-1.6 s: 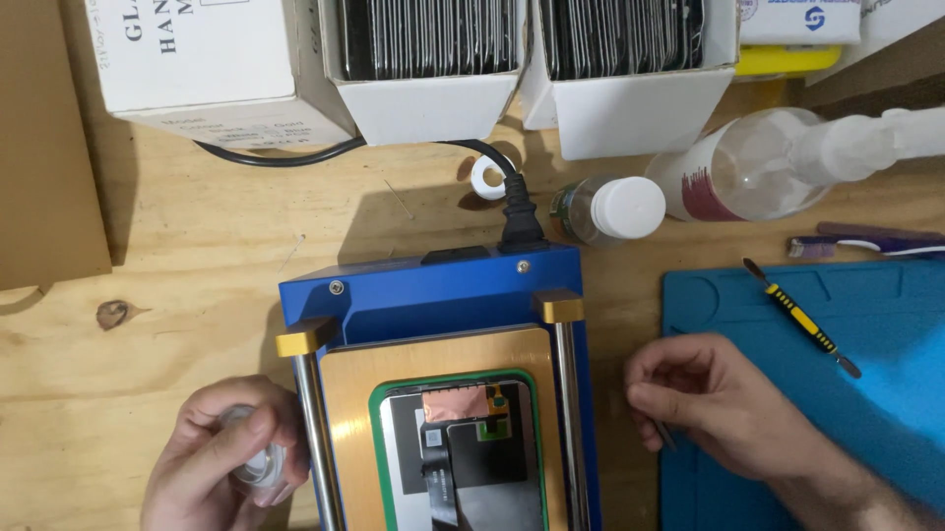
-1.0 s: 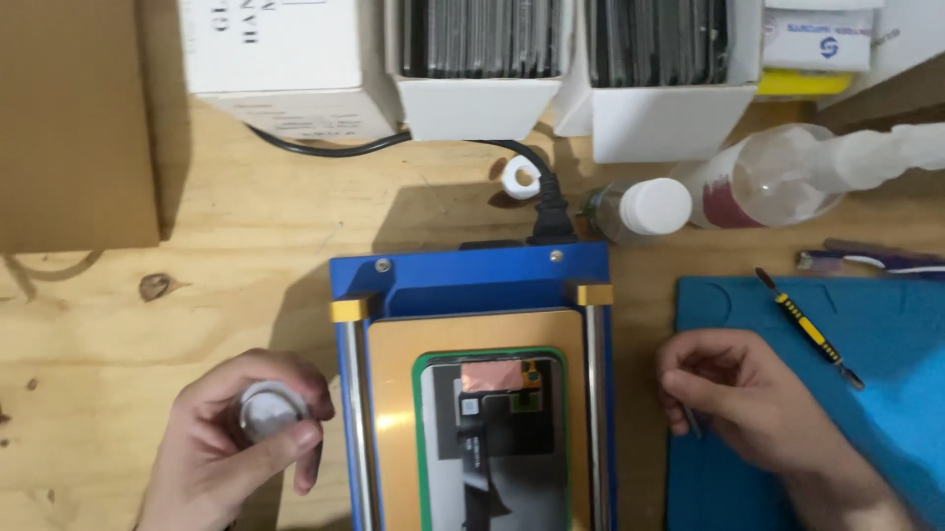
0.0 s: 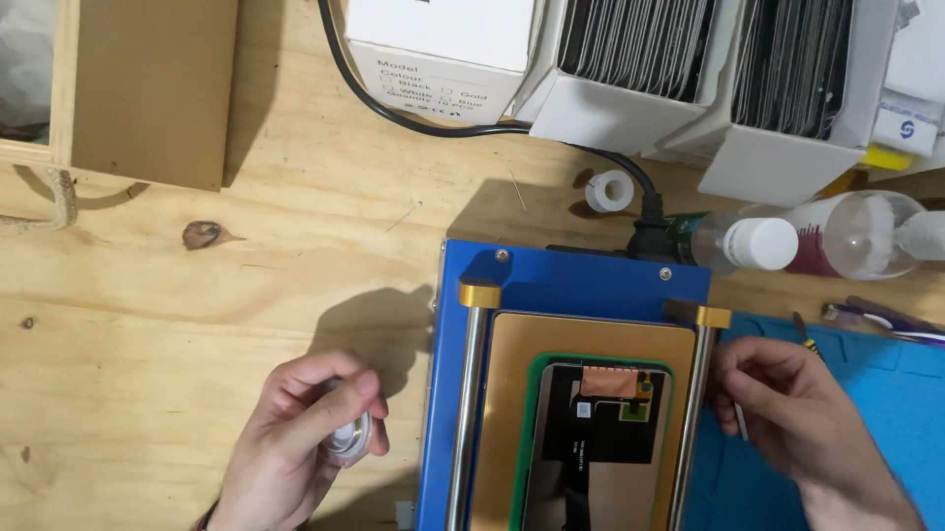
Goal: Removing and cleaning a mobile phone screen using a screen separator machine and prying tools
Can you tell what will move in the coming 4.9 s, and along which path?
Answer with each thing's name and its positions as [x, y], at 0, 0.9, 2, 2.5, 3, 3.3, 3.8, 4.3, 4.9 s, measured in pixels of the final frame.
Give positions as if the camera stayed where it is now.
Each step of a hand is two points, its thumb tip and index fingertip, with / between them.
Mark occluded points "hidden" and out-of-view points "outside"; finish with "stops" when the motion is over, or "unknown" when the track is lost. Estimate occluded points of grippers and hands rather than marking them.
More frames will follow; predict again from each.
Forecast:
small white spool of cutting wire: [347, 428] [277, 448] [337, 418] [351, 411] [348, 400] [362, 411] [362, 447] [364, 441] [352, 446]
thin dark metal rod (wire handle): [740, 419] [718, 427] [677, 470] [676, 480] hidden hidden hidden [762, 405] [766, 400]
left hand: [372, 382]/[371, 401] [292, 393]/[298, 426] [350, 368]/[354, 404] [365, 365]/[371, 399] [372, 386]/[376, 362] [397, 378]/[403, 399] [386, 409]/[414, 430] [391, 404]/[414, 428] [379, 407]/[399, 433]
right hand: [726, 375]/[718, 379] [692, 385]/[688, 387] [669, 433]/[659, 438] [666, 442]/[661, 451] [684, 439]/[682, 443] [736, 401]/[727, 407] [755, 372]/[748, 374] [771, 369]/[762, 366] [776, 362]/[767, 363]

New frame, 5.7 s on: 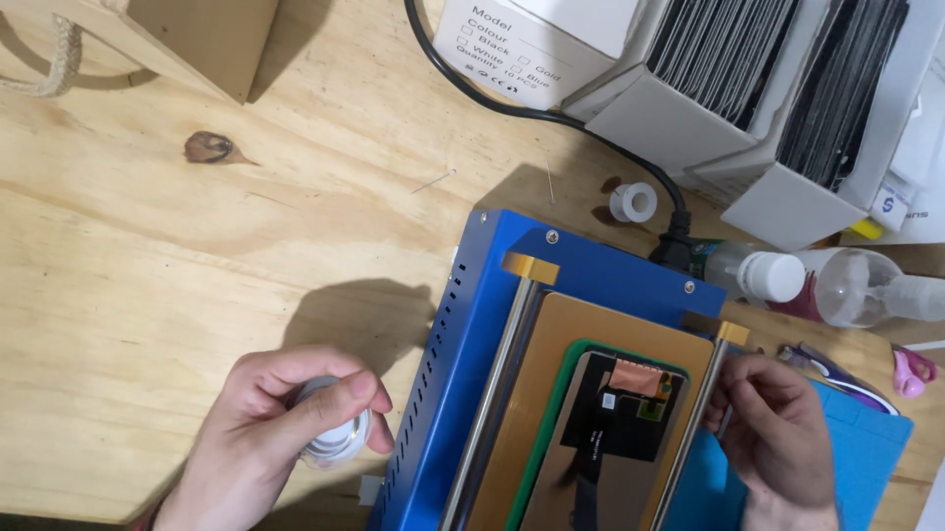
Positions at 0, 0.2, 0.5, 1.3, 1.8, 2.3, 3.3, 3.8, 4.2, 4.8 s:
small white spool of cutting wire: [329, 422] [328, 422] [320, 429] [308, 434] [300, 436] [292, 441] [276, 421] [277, 390] [279, 351] [286, 326]
left hand: [371, 386]/[385, 412] [365, 385]/[382, 413] [360, 394]/[378, 417] [346, 398]/[364, 422] [339, 399]/[354, 423] [330, 403]/[348, 429] [320, 401]/[332, 435] [305, 367]/[325, 403] [301, 308]/[329, 340] [302, 268]/[335, 304]
right hand: [739, 386]/[731, 385] [739, 385]/[728, 384] [737, 382]/[728, 381] [735, 382]/[726, 380] [735, 381]/[729, 381] [735, 380]/[726, 378] [752, 402]/[747, 407] [748, 402]/[745, 402] [755, 403]/[751, 408] [751, 417]/[756, 410]

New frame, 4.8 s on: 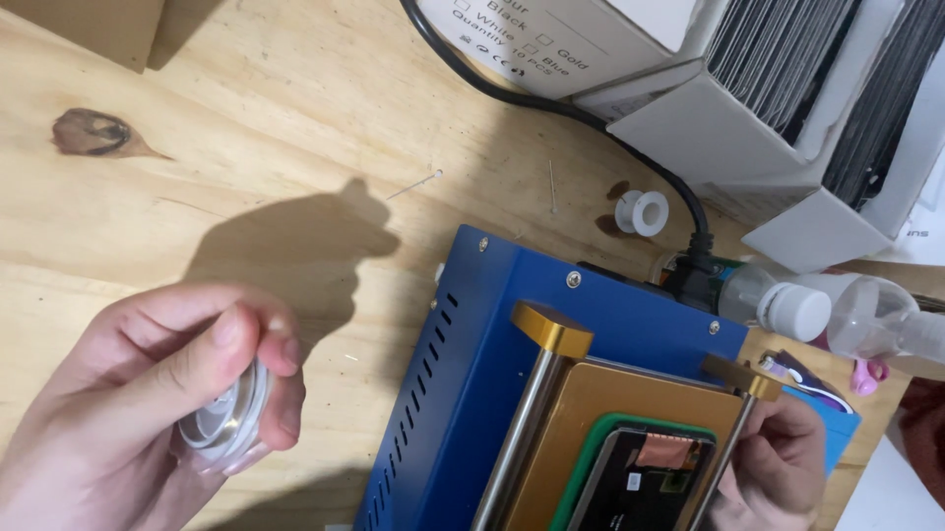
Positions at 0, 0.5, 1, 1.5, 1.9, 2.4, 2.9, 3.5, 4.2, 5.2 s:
small white spool of cutting wire: [220, 407] [223, 399] [175, 500] [210, 518] outside outside [239, 491] [251, 493] [233, 502] [209, 507]
left hand: [241, 324]/[289, 363] [243, 317]/[293, 353] [210, 454]/[247, 492] [266, 483]/[286, 508] [242, 529]/outside outside/[250, 528] [287, 442]/[309, 459] [299, 437]/[318, 470] [278, 449]/[301, 475] [248, 461]/[275, 478]
right hand: [744, 446]/[744, 432] [750, 442]/[744, 436] [733, 446]/[735, 439] [737, 443]/[733, 436] [746, 443]/[734, 433] [743, 440]/[731, 431] [740, 441]/[730, 433] [729, 427]/[721, 419] [727, 427]/[718, 417] [722, 436]/[712, 424]

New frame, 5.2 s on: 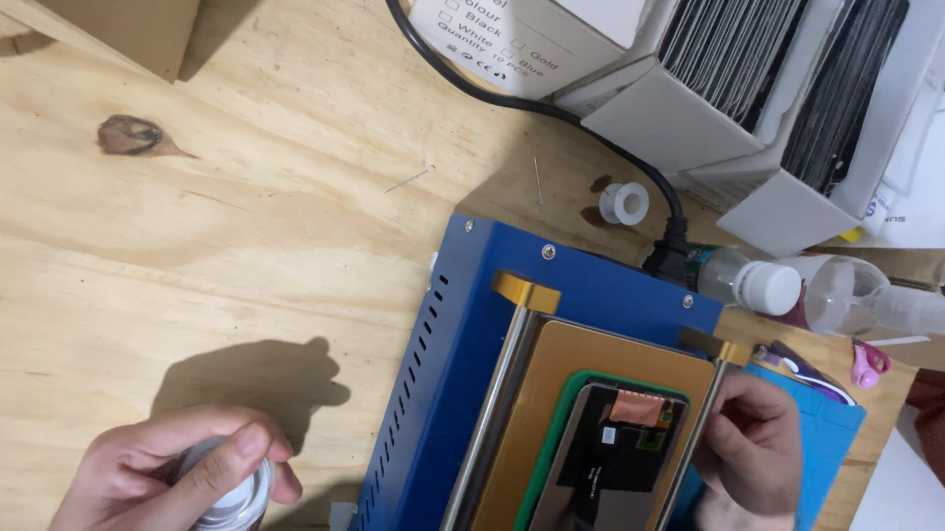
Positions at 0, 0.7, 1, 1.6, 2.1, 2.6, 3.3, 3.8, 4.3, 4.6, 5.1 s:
small white spool of cutting wire: [226, 485] [170, 461] [190, 462] [214, 464] [200, 464] [207, 464] [211, 467] [222, 466] [208, 474] [186, 478] [195, 485]
thin dark metal rod (wire handle): hidden hidden [676, 469] [662, 482] [663, 485] [661, 489] [664, 476] stops
left hand: [263, 443]/[287, 462] [169, 417]/[194, 412] [192, 409]/[219, 421] [213, 407]/[239, 423] [197, 410]/[224, 431] [201, 414]/[233, 433] [209, 410]/[231, 432] [217, 411]/[241, 441] [193, 418]/[230, 444] [172, 425]/[212, 448] [182, 432]/[218, 449]
right hand: [716, 420]/[708, 410] [671, 424]/[658, 426] [666, 434]/[650, 438] [646, 444]/[638, 454] [650, 447]/[640, 459] [646, 450]/[637, 460] [645, 439]/[638, 445] [648, 444]/[642, 455] [647, 441]/[642, 456] [644, 442]/[635, 450] [652, 442]/[643, 454]

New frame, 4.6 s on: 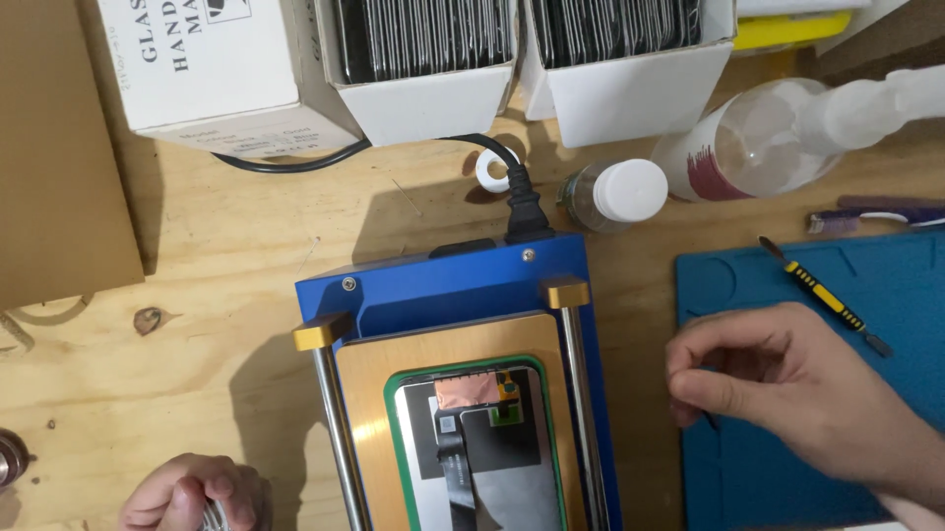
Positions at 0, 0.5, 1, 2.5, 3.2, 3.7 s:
small white spool of cutting wire: [211, 519] [218, 523] [223, 519] [186, 493] [217, 462] [203, 448]
left hand: [188, 487]/[230, 495] [194, 490]/[234, 495] [202, 485]/[238, 492] [166, 452]/[209, 470] [219, 418]/[242, 433] [192, 398]/[224, 415]
right hand: [670, 382]/[668, 394] [674, 381]/[673, 396] [675, 381]/[675, 396] [677, 365]/[682, 377] [724, 338]/[712, 329] [694, 335]/[696, 336]

